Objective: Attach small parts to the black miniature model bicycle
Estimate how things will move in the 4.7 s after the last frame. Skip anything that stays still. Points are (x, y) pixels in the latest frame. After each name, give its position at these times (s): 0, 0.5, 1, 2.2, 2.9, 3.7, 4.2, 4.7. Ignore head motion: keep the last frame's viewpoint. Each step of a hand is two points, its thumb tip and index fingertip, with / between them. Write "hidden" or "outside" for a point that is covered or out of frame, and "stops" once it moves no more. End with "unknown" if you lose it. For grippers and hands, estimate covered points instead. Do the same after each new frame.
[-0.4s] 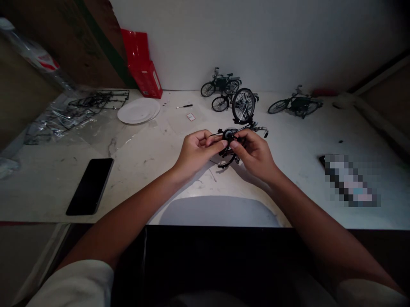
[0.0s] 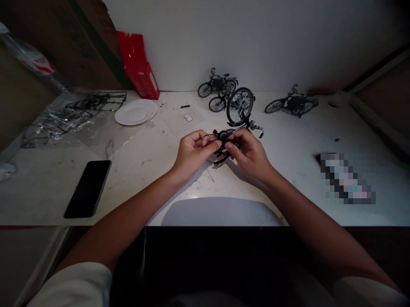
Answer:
black miniature bicycle missing its rear wheel: (232, 131) (231, 131) (233, 127) (235, 125) (227, 129) (215, 129) (198, 116) (198, 113)
left hand: (227, 141)/(203, 147) (226, 141)/(204, 147) (224, 134)/(222, 145) (227, 139)/(222, 140) (217, 127)/(221, 131) (215, 136)/(212, 132) (200, 117)/(195, 113) (202, 123)/(197, 116)
right hand: (225, 144)/(228, 142) (225, 143)/(226, 140) (230, 134)/(232, 135) (232, 133)/(234, 135) (225, 140)/(226, 139) (231, 134)/(232, 133) (216, 153)/(217, 152) (213, 161)/(214, 162)

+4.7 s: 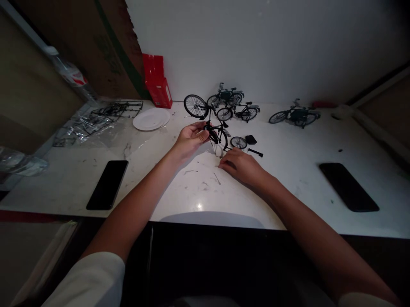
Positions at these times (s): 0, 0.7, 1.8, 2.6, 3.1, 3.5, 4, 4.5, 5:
black miniature bicycle missing its rear wheel: (209, 123) (207, 123) (212, 126) (220, 133) (222, 134) (222, 133) (221, 130) (221, 134) (216, 132)
left hand: (212, 131)/(207, 125) (211, 130)/(206, 124) (221, 138)/(213, 129) (228, 145)/(221, 137) (226, 139)/(224, 135) (225, 138)/(223, 135) (222, 136)/(219, 133) (230, 147)/(226, 133) (227, 143)/(220, 136)
right hand: (220, 166)/(220, 167) (222, 168)/(220, 166) (223, 153)/(220, 151) (229, 146)/(228, 153) (229, 146)/(231, 149) (230, 146)/(232, 150) (232, 144)/(237, 151) (231, 145)/(232, 152) (230, 147)/(231, 152)

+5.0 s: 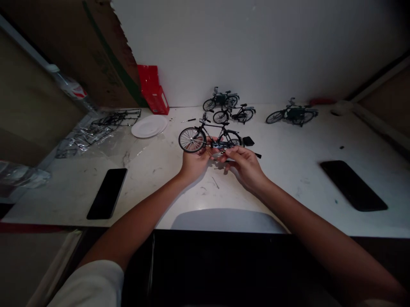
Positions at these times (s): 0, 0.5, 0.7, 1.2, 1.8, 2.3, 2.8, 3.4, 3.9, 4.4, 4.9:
black miniature bicycle missing its rear wheel: (211, 136) (209, 137) (209, 135) (196, 128) (192, 124) (196, 120) (186, 116) (187, 117) (193, 117) (197, 120) (196, 118)
left hand: (222, 147)/(216, 140) (221, 145)/(213, 140) (220, 144)/(213, 138) (208, 133)/(201, 126) (203, 129)/(197, 120) (206, 127)/(201, 124) (199, 124)/(194, 119) (199, 124)/(195, 121) (202, 126)/(198, 123) stops
right hand: (225, 150)/(227, 156) (222, 153)/(223, 158) (222, 148)/(223, 159) (226, 161)/(226, 160) (221, 167)/(219, 166) (224, 165)/(221, 169) (225, 167)/(222, 170) (232, 165)/(227, 166) (226, 167)/(223, 170) (229, 165)/(226, 166) (217, 170)/(217, 169)

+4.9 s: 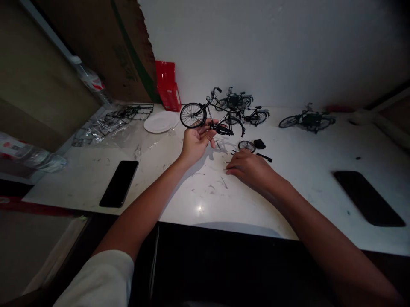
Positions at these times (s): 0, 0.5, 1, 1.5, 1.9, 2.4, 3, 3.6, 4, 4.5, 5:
black miniature bicycle missing its rear wheel: (212, 117) (209, 116) (199, 112) (200, 113) (199, 113) (200, 114) (206, 120) (208, 123) (211, 124) (210, 123) (209, 121)
loose miniature spoked wheel: (247, 147) (247, 147) (247, 147) (247, 147) (247, 147) (247, 147) (247, 147) (247, 147) (249, 145) (257, 135) (252, 141)
left hand: (219, 128)/(215, 124) (218, 126)/(214, 122) (205, 119)/(203, 120) (204, 119)/(203, 119) (206, 121)/(204, 121) (208, 122)/(204, 121) (213, 127)/(210, 126) (214, 129)/(213, 127) stops
right hand: (226, 171)/(226, 170) (226, 168)/(226, 168) (244, 144)/(241, 148) (246, 144)/(242, 147) (238, 160)/(237, 162) (242, 157)/(238, 158) (253, 145)/(247, 146) (255, 151)/(252, 137) (250, 148)/(244, 143) (267, 129)/(261, 129) (253, 138)/(253, 133)

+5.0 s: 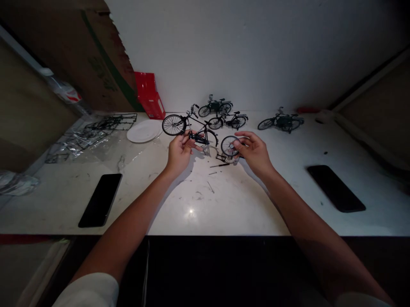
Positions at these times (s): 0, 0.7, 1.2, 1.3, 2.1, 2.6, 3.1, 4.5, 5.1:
black miniature bicycle missing its rear wheel: (190, 129) (191, 130) (194, 130) (193, 130) (209, 142) (209, 139) (205, 136) (202, 147) (211, 156)
loose miniature spoked wheel: (231, 146) (219, 164) (220, 168) stops
left hand: (197, 135)/(195, 133) (197, 136)/(196, 134) (197, 131)/(195, 132) (195, 130)/(195, 133) (209, 144)/(210, 143) (210, 145)/(210, 141) (209, 141)/(202, 142) (207, 156)/(208, 151) (215, 165)/(212, 153)
right hand: (232, 143)/(233, 137) (222, 162)/(219, 163) (221, 166)/(220, 168) (221, 171)/(219, 173) (239, 138)/(230, 137) (230, 142)/(232, 136) (211, 154)/(215, 141) (218, 150)/(230, 144) (222, 149)/(233, 144)

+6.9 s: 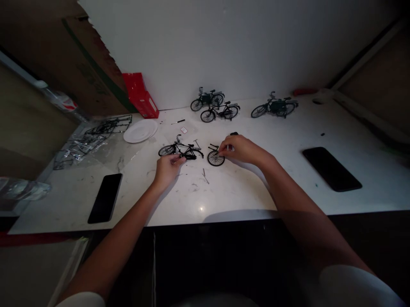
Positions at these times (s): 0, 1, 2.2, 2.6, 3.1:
loose miniature spoked wheel: (216, 158) (216, 156) (213, 140) stops
left hand: (185, 157)/(182, 155) (220, 163)/(214, 150) (212, 141)/(213, 140) stops
right hand: (220, 154)/(219, 154) (222, 142)/(223, 143) (214, 140)/(218, 141) (215, 140)/(218, 142) (214, 149)/(230, 127)

